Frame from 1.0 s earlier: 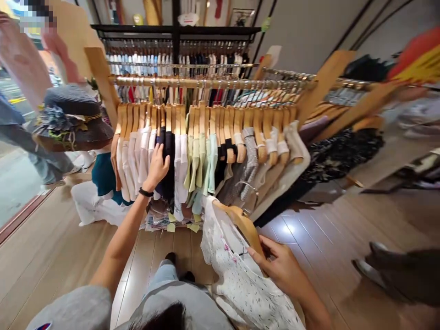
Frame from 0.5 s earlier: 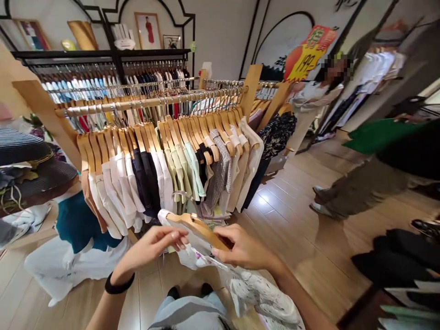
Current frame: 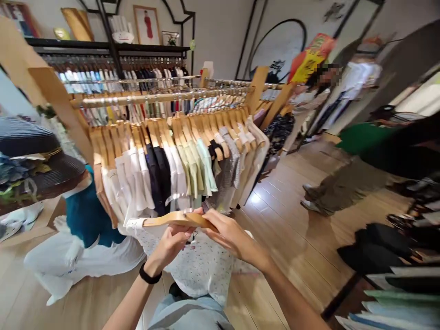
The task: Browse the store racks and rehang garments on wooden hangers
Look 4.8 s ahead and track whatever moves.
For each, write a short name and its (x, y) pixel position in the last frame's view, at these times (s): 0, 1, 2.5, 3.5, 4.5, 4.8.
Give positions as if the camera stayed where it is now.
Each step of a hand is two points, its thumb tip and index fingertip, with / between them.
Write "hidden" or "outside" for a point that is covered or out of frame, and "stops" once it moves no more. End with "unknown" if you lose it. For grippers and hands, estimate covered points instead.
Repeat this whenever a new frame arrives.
white floral blouse: (199, 266) (187, 240) (283, 217) (276, 231) (301, 204) (295, 185)
wooden hanger: (180, 218) (153, 219) (247, 203) (240, 226) (269, 183) (263, 168)
left hand: (194, 232)/(197, 210) (169, 210)/(162, 206) (253, 188)/(249, 189) (244, 208)/(236, 209) (285, 174)/(258, 161) (288, 175)/(267, 156)
right hand: (202, 229)/(201, 227) (274, 165)/(271, 163) (263, 165)/(261, 165) (244, 173)/(239, 178) (236, 119)/(234, 122) (230, 119)/(232, 120)

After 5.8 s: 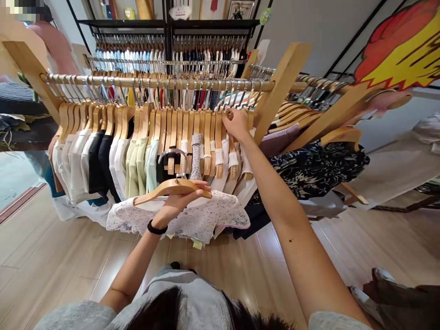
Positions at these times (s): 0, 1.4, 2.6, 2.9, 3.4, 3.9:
white floral blouse: (192, 215) outside (21, 115) (67, 114) (86, 108) (83, 114)
wooden hanger: (175, 187) outside (32, 97) (72, 99) (80, 101) (82, 103)
left hand: (204, 189)/(207, 185) outside unknown
right hand: (223, 116)/(229, 114) outside (27, 104)/(33, 104) (70, 106)/(72, 105) (78, 110)/(81, 109) (82, 137)/(86, 139)

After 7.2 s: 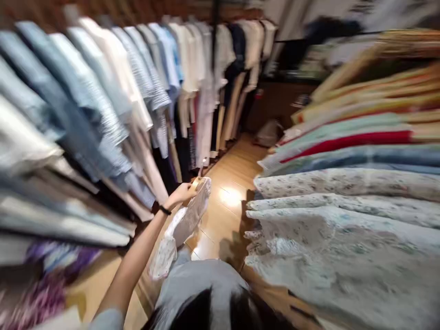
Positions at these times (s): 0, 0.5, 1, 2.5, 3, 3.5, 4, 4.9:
white floral blouse: (182, 225) (205, 174) hidden (196, 183) (192, 182) (188, 180) (184, 179) (204, 168)
wooden hanger: (196, 183) (227, 157) hidden (245, 227) (241, 228) (238, 230) (234, 232) (194, 187)
left hand: (197, 194)/(197, 194) (226, 162)/(225, 164) unknown

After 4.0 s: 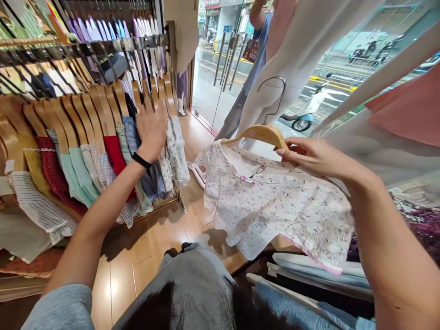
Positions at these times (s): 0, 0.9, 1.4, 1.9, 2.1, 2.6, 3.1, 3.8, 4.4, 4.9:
white floral blouse: (272, 202) (257, 191) (204, 201) (181, 197) (180, 197) (182, 203) (175, 213) (156, 212) (142, 216) (136, 212)
wooden hanger: (263, 135) (285, 149) (231, 158) (217, 163) (217, 163) (214, 165) (235, 155) (229, 201) (222, 195) (235, 174)
left hand: (166, 119)/(165, 104) (225, 173)/(217, 172) (179, 179)/(172, 186) (163, 175)/(162, 184) (164, 175)/(164, 184) (163, 175)/(164, 189) (179, 176)/(170, 190) (171, 185)/(166, 189) (153, 183)/(150, 186) (147, 178)/(144, 180)
right hand: (276, 150)/(277, 156) (285, 149)/(283, 159) (238, 158)/(237, 163) (231, 160)/(230, 164) (232, 162)/(228, 164) (225, 164)/(227, 167) (242, 156)/(235, 157) (236, 194)/(243, 190) (229, 192)/(228, 190) (243, 176)/(242, 169)

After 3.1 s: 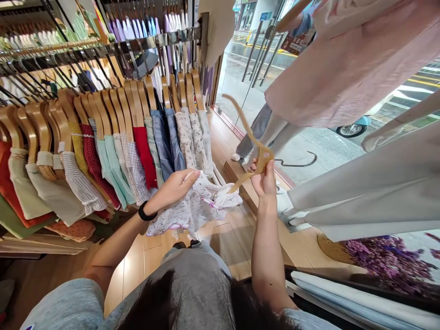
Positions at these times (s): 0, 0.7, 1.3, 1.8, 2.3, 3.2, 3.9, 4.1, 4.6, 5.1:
white floral blouse: (192, 206) (174, 202) (162, 203) (157, 199) (157, 198) (154, 198) (165, 200) (171, 203) stops
wooden hanger: (261, 156) (249, 204) (242, 196) (259, 176) (240, 147) (271, 163) (263, 183) (258, 186) (291, 187) (291, 169)
left hand: (200, 171)/(189, 183) (191, 179)/(186, 183) (174, 174)/(171, 177) (169, 169)/(165, 171) (171, 163)/(166, 167) (163, 167)/(161, 170) (178, 174)/(173, 173) (181, 176)/(176, 176) (182, 176)/(176, 177) (180, 174)/(175, 173)
right hand: (270, 158)/(261, 158) (259, 198)/(266, 194) (250, 194)/(249, 192) (270, 179)/(268, 172) (246, 156)/(243, 152) (276, 165)/(277, 161) (281, 182)/(286, 177) (269, 184)/(280, 180) (283, 187)/(299, 175) (328, 154)/(285, 162)

